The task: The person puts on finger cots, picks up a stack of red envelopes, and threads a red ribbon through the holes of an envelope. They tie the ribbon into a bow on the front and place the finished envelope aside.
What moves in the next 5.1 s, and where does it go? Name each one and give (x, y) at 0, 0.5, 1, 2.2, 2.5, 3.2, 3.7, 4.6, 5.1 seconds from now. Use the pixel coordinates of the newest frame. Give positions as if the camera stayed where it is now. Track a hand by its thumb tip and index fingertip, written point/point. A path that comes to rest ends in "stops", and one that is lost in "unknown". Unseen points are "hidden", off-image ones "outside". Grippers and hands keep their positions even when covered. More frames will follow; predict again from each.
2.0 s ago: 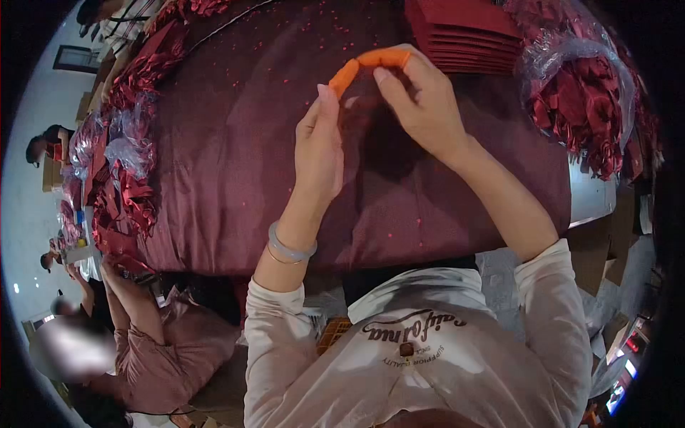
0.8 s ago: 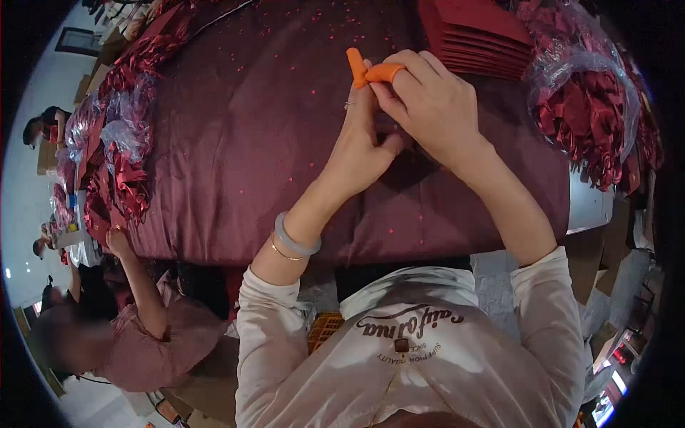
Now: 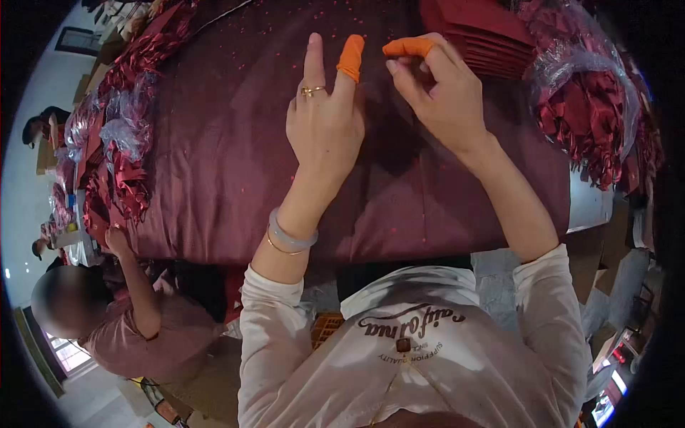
left hand: (348, 94)/(352, 53) (379, 99)/(382, 62) (405, 115)/(394, 87) (352, 97)/(357, 72) (353, 97)/(352, 75) (367, 105)/(371, 81) (306, 95)/(341, 36) (275, 75)/(343, 43) (315, 75)/(379, 55)
right hand: (389, 72)/(395, 61) (380, 100)/(383, 96) (373, 116)/(382, 114) (373, 100)/(377, 86) (374, 93)/(381, 84) (380, 119)/(382, 107) (372, 89)/(385, 79) (360, 106)/(374, 94) (375, 79)/(382, 71)

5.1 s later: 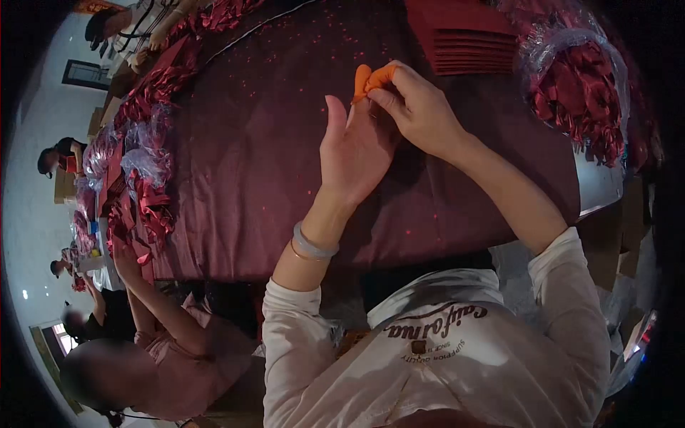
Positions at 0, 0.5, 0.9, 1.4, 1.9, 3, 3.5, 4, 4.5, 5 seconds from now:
left hand: (319, 95)/(373, 70) (329, 98)/(362, 67) (337, 96)/(369, 68) (345, 94)/(375, 74) (343, 96)/(375, 71) (316, 104)/(366, 75) (319, 113)/(352, 74) (384, 128)/(363, 81) (366, 106)/(361, 69) (363, 113)/(369, 88)
right hand: (373, 93)/(379, 85) (368, 103)/(371, 95) (365, 94)/(375, 89) (372, 89)/(384, 88) (377, 85)/(384, 83) (374, 116)/(383, 107) (378, 110)/(381, 98) (376, 116)/(385, 106) (388, 107)/(386, 96) (388, 104)/(381, 93)

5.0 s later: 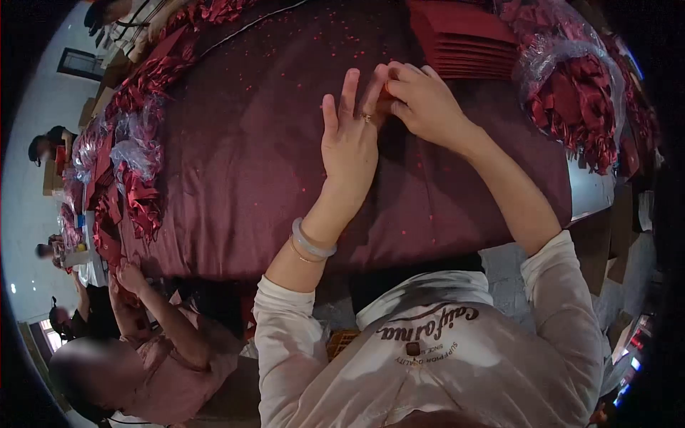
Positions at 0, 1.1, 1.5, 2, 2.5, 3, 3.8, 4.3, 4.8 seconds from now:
left hand: (362, 111)/(370, 86) (371, 124)/(369, 109) (376, 128)/(369, 118) (375, 131)/(368, 114) (368, 127)/(364, 113) (359, 91)/(358, 69) (344, 91)/(363, 67) (381, 112)/(395, 88) (347, 98)/(324, 59)
right hand: (389, 104)/(382, 92) (386, 90)/(385, 84) (392, 120)/(397, 112) (390, 122)/(397, 112) (379, 119)/(381, 110) (392, 74)/(381, 72) (373, 96)/(364, 104) (382, 113)/(387, 120) (369, 94)/(363, 109)

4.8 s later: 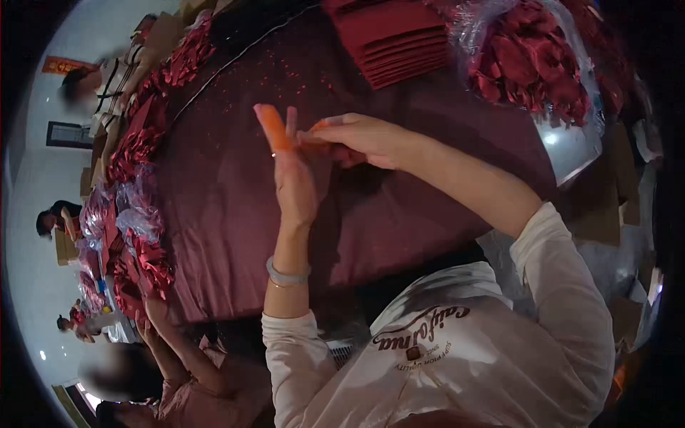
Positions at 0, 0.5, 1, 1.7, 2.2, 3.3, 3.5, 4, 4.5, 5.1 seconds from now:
left hand: (278, 148)/(258, 113) (270, 138)/(263, 118) (278, 139)/(240, 127) (302, 141)/(259, 123) (306, 146)/(289, 138) (305, 149)/(286, 140) (251, 145)/(247, 140) (295, 149)/(261, 121) (287, 161)/(256, 130) (251, 187)/(267, 149)
right hand: (304, 133)/(305, 147) (327, 135)/(284, 120) (314, 150)/(284, 135) (320, 168)/(297, 110) (315, 178)/(283, 116) (314, 153)/(284, 110) (316, 126)/(285, 108) (318, 123)/(295, 130) (313, 167)/(276, 160) (309, 200)/(284, 202)

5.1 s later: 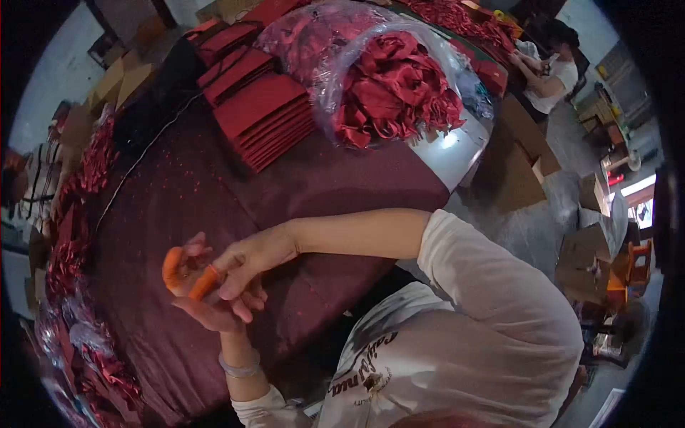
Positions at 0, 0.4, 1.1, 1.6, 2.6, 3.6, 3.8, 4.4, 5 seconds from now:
stack of red envelopes: (265, 120) (265, 120) (249, 124) (248, 118) (324, 155) (244, 342) (207, 236) (193, 317) (188, 361)
left hand: (175, 292)/(178, 255) (133, 267)/(148, 271) (144, 255)/(157, 256) (153, 250)/(165, 250) (186, 241)/(161, 215) (360, 317)/(366, 293) (375, 315)/(372, 296) (317, 328)/(302, 328) (322, 328)/(311, 327)
right hand: (221, 292)/(205, 298) (232, 134)/(212, 88) (286, 137)/(242, 122) (281, 135)/(246, 120) (328, 191)/(355, 137) (281, 340)/(250, 296) (230, 244)/(224, 192) (212, 330)/(188, 275) (206, 367)/(178, 318)

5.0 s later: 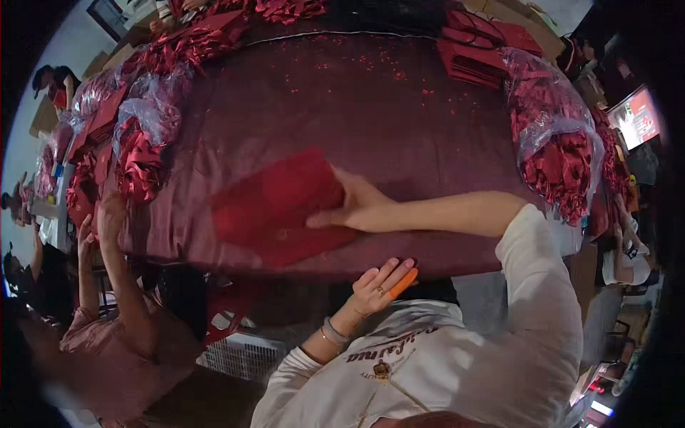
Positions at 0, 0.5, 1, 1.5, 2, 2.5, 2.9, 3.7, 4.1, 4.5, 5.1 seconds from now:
stack of red envelopes: (281, 209) (390, 94) (431, 98) (468, 204) (464, 85) (388, 188) (330, 226) (342, 28) (383, 221) (405, 57) (435, 201)
left hand: (410, 279)/(410, 270) (413, 282)/(415, 277) (443, 286)/(452, 279) (465, 279)/(477, 264) (463, 280)/(476, 264) (392, 312)/(403, 303) (364, 308)/(361, 311) (329, 262)/(312, 245) (388, 320)/(404, 308) (397, 280)/(419, 270) (442, 281)/(454, 266)
right hand: (309, 228)/(305, 166) (406, 110)/(411, 85) (446, 111)/(452, 88) (490, 222)/(484, 177) (478, 91)/(487, 80) (409, 217)/(415, 171) (348, 240)/(340, 196) (337, 33)/(370, 21) (401, 246)/(406, 200) (407, 70)/(430, 50) (450, 227)/(448, 182)

